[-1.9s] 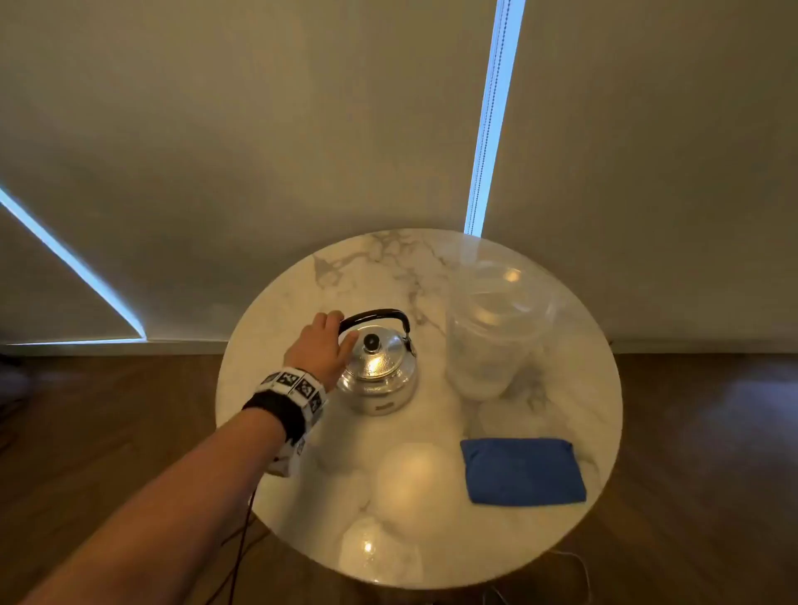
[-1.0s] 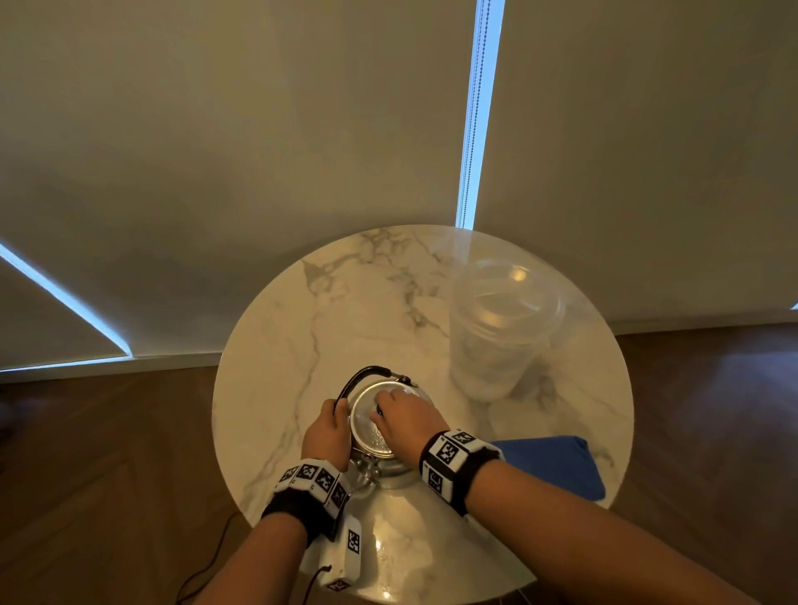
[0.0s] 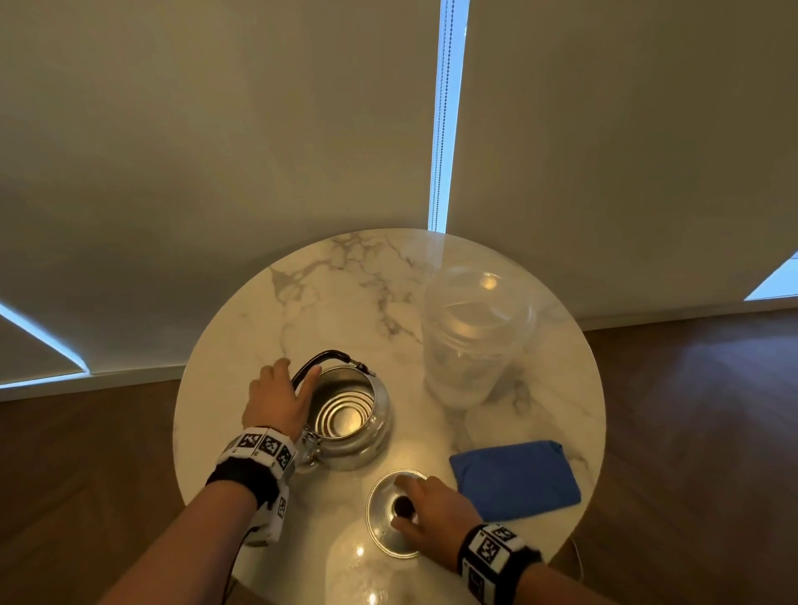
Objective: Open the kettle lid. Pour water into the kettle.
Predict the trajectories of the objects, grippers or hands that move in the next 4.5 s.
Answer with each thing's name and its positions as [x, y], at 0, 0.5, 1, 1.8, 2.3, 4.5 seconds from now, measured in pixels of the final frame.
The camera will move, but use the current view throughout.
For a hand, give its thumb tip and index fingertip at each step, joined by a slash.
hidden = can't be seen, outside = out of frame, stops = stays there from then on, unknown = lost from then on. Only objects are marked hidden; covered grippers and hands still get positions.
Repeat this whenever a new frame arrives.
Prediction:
clear plastic pitcher: [475, 334] [483, 336] [479, 351] [481, 347] [473, 343] hidden
left hand: [316, 370]/[289, 364] [492, 307]/[478, 279] [495, 321]/[483, 298] [484, 319]/[484, 297] [409, 313]/[397, 287] unknown
right hand: [393, 514]/[394, 477] [552, 287]/[531, 303] [541, 325]/[519, 349] [553, 298]/[530, 348] [532, 320]/[527, 335] unknown

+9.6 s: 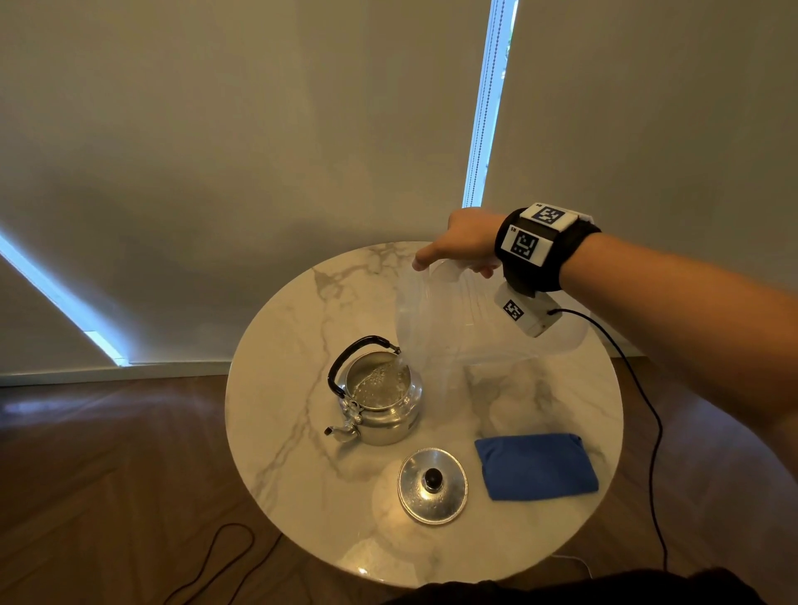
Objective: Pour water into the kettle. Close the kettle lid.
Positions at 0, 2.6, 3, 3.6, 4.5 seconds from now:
round metal kettle lid with black knob: [433, 485] [433, 485] [433, 485] [409, 406] [375, 382]

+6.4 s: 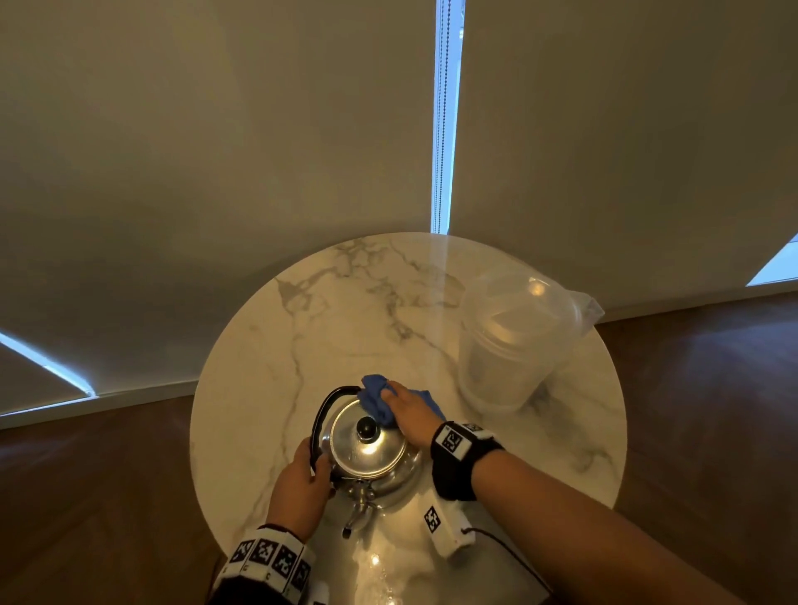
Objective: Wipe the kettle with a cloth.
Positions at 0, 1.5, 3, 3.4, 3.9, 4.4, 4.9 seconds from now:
blue cloth: [397, 402] [404, 495] [421, 413] [388, 398] [402, 460] [391, 395] [412, 478]
right hand: [375, 388]/[385, 383] [387, 494]/[399, 473] [405, 405]/[402, 395] [380, 395]/[375, 377] [382, 495]/[380, 456] [392, 382]/[383, 392] [408, 445]/[417, 451]

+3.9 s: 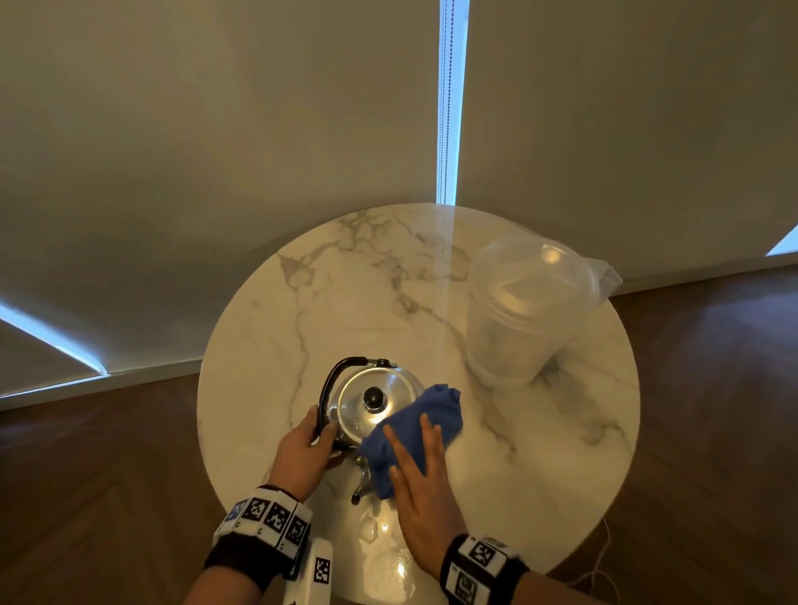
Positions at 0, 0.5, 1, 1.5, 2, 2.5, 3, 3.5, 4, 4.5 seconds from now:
silver kettle with black handle: [378, 415] [379, 420] [378, 416] [384, 422] [386, 415] [391, 412] [390, 415] [390, 404] [397, 411] [397, 403]
round metal kettle lid with black knob: [375, 404] [375, 407] [374, 405] [375, 407] [379, 398] [385, 395] [384, 399] [398, 398] [393, 394] [389, 385]
blue cloth: [410, 435] [398, 370] [419, 449] [501, 456] [525, 457] [533, 457] [520, 449] [517, 446] [518, 453] [488, 453]
left hand: [334, 423]/[341, 414] [335, 422]/[342, 413] [334, 421]/[341, 414] [339, 399]/[333, 388] [374, 374]/[367, 360] [374, 366]/[387, 362] [376, 369]/[402, 332] [404, 339]/[400, 352] [392, 373]/[391, 367] [383, 374]/[400, 344]
right hand: [390, 469]/[388, 430] [399, 357]/[389, 366] [416, 420]/[425, 425] [508, 443]/[512, 445] [537, 442]/[537, 436] [543, 443]/[542, 436] [526, 434]/[526, 424] [523, 432]/[524, 421] [524, 439]/[521, 427] [493, 437]/[486, 422]

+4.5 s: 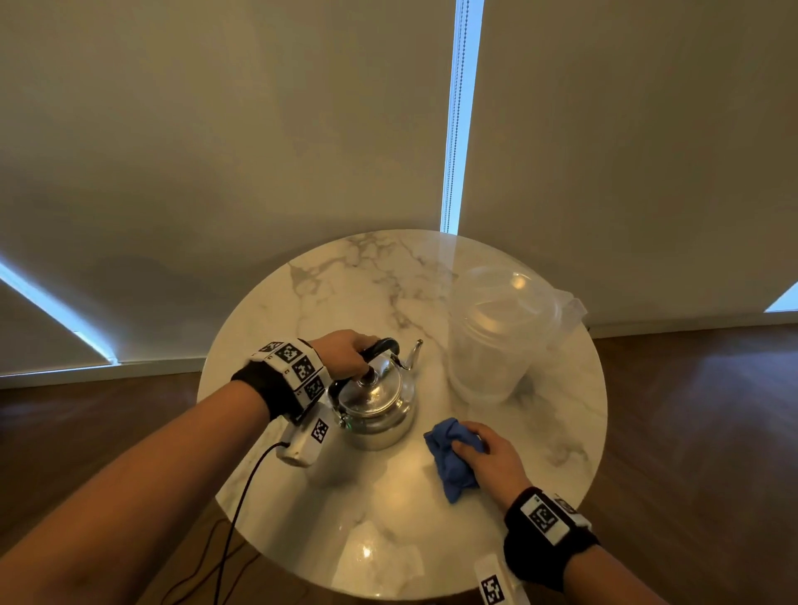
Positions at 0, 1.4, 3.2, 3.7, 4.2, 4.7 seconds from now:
blue cloth: [453, 457] [386, 397] [387, 415] [354, 435] [349, 380] [371, 403]
left hand: [364, 373]/[383, 349] [327, 359]/[344, 329] [322, 370]/[338, 340] stops
right hand: [458, 443]/[454, 429] [382, 393]/[385, 371] [394, 392]/[409, 423] [369, 429]/[367, 426] [335, 397]/[344, 369] [368, 436]/[364, 400]

